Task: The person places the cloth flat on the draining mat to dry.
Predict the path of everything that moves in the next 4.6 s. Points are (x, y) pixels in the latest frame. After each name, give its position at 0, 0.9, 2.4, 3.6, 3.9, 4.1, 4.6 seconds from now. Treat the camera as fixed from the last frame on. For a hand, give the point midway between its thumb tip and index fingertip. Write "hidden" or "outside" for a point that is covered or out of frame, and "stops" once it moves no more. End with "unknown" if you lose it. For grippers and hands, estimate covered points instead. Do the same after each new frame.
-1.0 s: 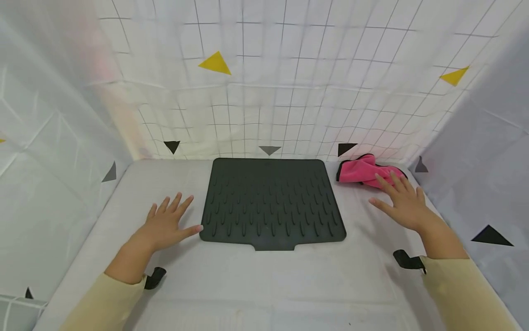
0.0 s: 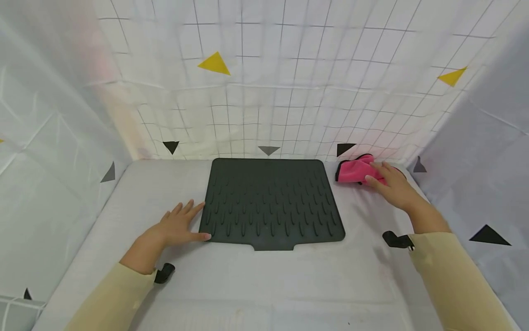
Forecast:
pink cloth with black trim: (364, 171) (363, 172) (362, 176) (356, 171) (342, 169) (331, 165) (307, 163)
right hand: (375, 170) (381, 168) (379, 169) (372, 145) (358, 140) (347, 138) (320, 133)

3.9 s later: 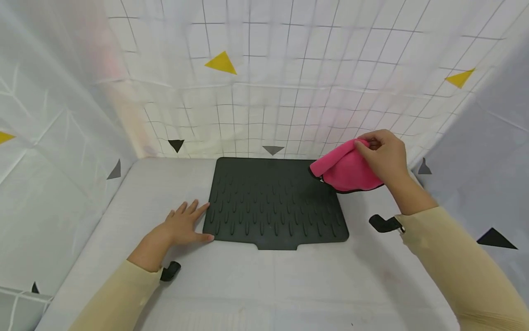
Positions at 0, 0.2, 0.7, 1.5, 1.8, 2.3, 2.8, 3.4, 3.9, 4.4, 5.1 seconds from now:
pink cloth with black trim: (347, 169) (336, 166) (312, 163) (281, 173) (277, 182) (275, 189) stops
right hand: (364, 141) (352, 138) (326, 134) (292, 148) (286, 162) (283, 172) (286, 169) (300, 170) (311, 178) (316, 187) (316, 195)

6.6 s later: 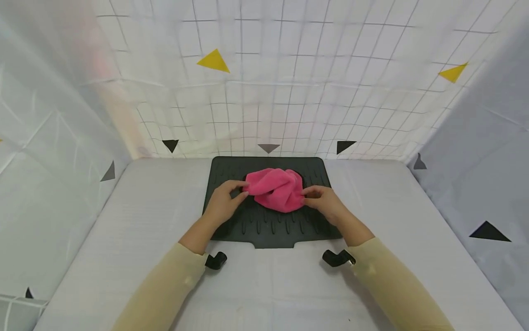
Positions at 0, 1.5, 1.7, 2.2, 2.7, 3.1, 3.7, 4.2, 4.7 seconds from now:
pink cloth with black trim: (274, 189) (271, 182) (271, 184) (271, 184) (272, 188) (274, 197) (274, 199) stops
left hand: (253, 189) (230, 179) (232, 184) (235, 194) (234, 195) (236, 213) (236, 218) (234, 221) (228, 201)
right hand: (307, 197) (321, 168) (321, 170) (319, 184) (321, 183) (322, 196) (321, 212) (321, 218) (327, 197)

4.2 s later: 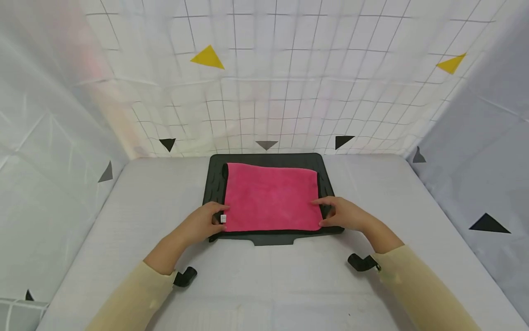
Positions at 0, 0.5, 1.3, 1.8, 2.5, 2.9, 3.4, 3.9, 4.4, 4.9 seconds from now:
left hand: (233, 219) (226, 199) (233, 168) (236, 172) (229, 203) (234, 194) (235, 184) (234, 161) stops
right hand: (320, 215) (325, 193) (321, 169) (315, 174) (325, 204) (319, 188) (319, 182) (318, 156) (313, 157) (312, 161)

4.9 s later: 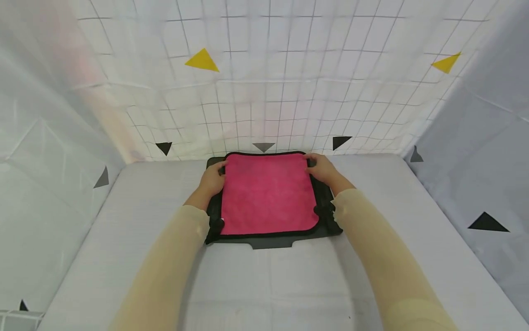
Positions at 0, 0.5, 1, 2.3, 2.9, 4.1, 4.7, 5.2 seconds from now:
left hand: (231, 167) (231, 168) (232, 179) (230, 222) (229, 223) (236, 169) (237, 170) (242, 170)
right hand: (310, 163) (308, 163) (311, 175) (316, 214) (319, 215) (303, 164) (297, 167) (294, 166)

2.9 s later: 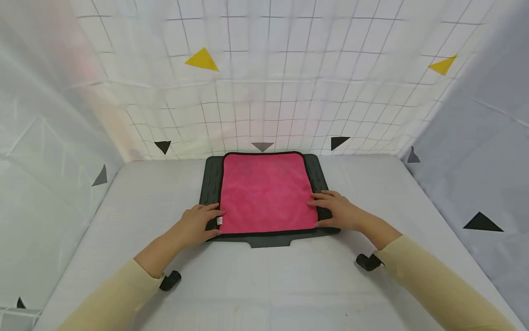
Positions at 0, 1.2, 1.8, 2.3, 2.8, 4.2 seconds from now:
left hand: (227, 222) (235, 168) (236, 169) (241, 169) unknown
right hand: (318, 215) (302, 164) (295, 167) (293, 166) (296, 171) (306, 188)

